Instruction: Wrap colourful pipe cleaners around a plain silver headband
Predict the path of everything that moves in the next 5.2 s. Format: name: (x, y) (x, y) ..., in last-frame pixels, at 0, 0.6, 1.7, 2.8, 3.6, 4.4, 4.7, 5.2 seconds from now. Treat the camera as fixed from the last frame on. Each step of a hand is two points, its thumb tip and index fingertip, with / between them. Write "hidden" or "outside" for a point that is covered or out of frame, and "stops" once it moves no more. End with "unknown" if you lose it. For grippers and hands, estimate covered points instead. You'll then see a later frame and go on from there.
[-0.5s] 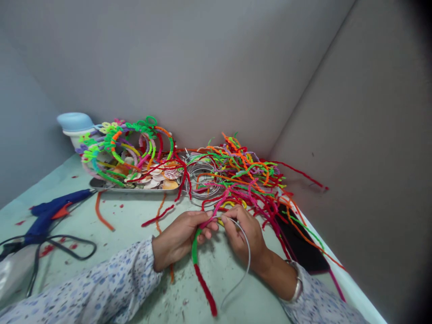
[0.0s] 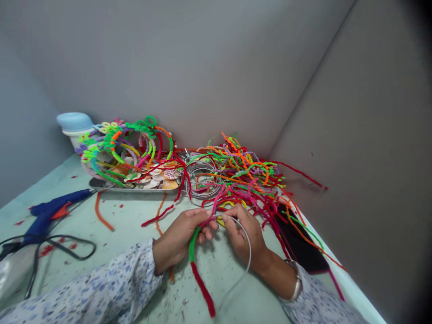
pink pipe cleaner: (215, 207) (213, 206) (214, 210) (220, 218) (217, 220) (228, 235) stops

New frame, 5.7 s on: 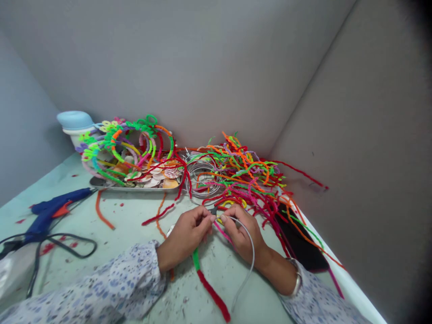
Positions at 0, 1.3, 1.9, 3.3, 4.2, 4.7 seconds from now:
silver headband partly wrapped in red and green: (225, 217) (232, 203) (229, 185) (227, 210) (223, 215) (221, 219)
pink pipe cleaner: (222, 232) (220, 206) (213, 188) (228, 207) (226, 207) (215, 208)
left hand: (215, 216)/(213, 226) (211, 207)/(214, 222) (203, 195)/(205, 205) (207, 217)/(207, 212) (210, 215)/(213, 217) (215, 225)/(219, 220)
right hand: (224, 217)/(224, 221) (237, 205)/(236, 208) (250, 194)/(248, 191) (232, 203)/(231, 208) (231, 206)/(228, 206) (225, 215)/(222, 218)

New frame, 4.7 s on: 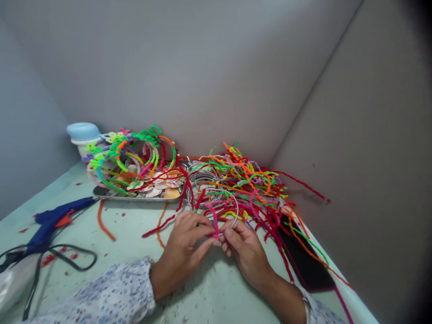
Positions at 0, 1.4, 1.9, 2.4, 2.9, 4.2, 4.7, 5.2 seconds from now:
pink pipe cleaner: (215, 221) (211, 222) (211, 224) (211, 234) (211, 244) (207, 247) (210, 254) (220, 264)
left hand: (216, 240)/(219, 235) (215, 235)/(215, 238) (215, 235)/(215, 238) (213, 236)/(216, 236) (211, 235)/(215, 236) (216, 230)/(217, 240) (217, 235)/(215, 246) (217, 236)/(214, 247)

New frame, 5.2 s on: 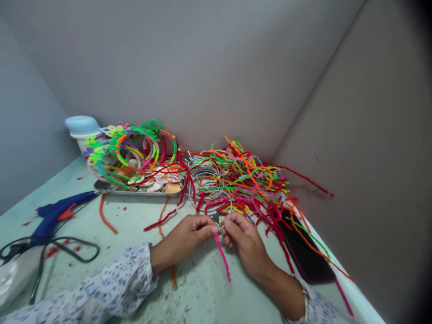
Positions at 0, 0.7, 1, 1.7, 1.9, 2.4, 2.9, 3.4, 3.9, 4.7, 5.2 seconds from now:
pink pipe cleaner: (223, 256) (225, 253) (225, 245) (220, 237) (222, 241) (220, 234) (219, 234) (216, 225) (217, 225) (217, 222) (209, 225)
left hand: (219, 228)/(216, 239) (219, 228)/(219, 236) (218, 228)/(219, 235) (215, 226)/(217, 235) (214, 225)/(218, 233) (215, 229)/(216, 235) (215, 231)/(217, 233) (214, 234)/(217, 236) (214, 233)/(216, 236) (214, 233)/(216, 235) (213, 228)/(214, 227)

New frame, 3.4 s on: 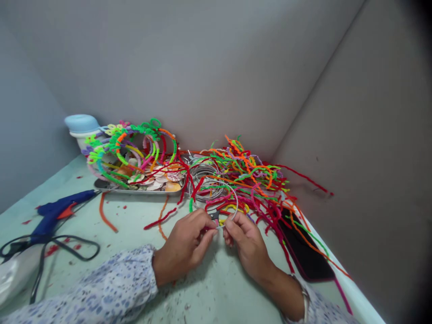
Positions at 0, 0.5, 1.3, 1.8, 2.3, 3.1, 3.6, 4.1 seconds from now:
pink pipe cleaner: (217, 224) (217, 223) (218, 221) (209, 224) (218, 221) (218, 216) stops
left hand: (214, 233)/(217, 234) (215, 231)/(217, 234) (215, 232)/(216, 233) (213, 227)/(215, 225) (214, 232)/(219, 234) (214, 214)/(211, 229) stops
right hand: (228, 220)/(230, 232) (228, 221)/(228, 230) (229, 220)/(228, 229) (231, 219)/(227, 221) (233, 217)/(228, 222) (234, 217)/(229, 222) (230, 220)/(225, 224) (228, 220)/(224, 225)

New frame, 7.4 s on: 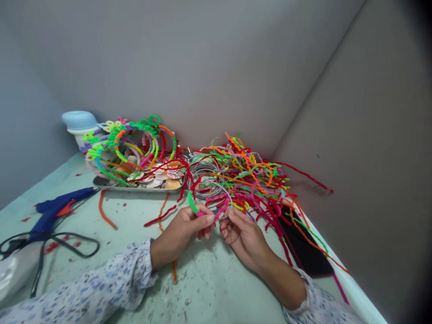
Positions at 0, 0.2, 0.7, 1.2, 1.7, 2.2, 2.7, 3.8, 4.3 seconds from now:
pink pipe cleaner: (219, 213) (216, 213) (217, 218) (218, 211) (214, 210) (211, 212) (214, 222) (210, 233) (216, 241)
left hand: (213, 215)/(213, 222) (217, 220)/(215, 218) (215, 219)/(214, 222) (215, 215)/(212, 219) (212, 221)/(217, 210) (213, 222)/(216, 221) (213, 222)/(216, 225) (213, 216)/(212, 229) (217, 221)/(215, 232)
right hand: (228, 210)/(226, 218) (229, 210)/(227, 217) (227, 211)/(225, 219) (233, 207)/(231, 210) (230, 208)/(227, 214) (229, 209)/(226, 217) (229, 209)/(226, 217) (228, 212)/(224, 219) (228, 212)/(225, 221)

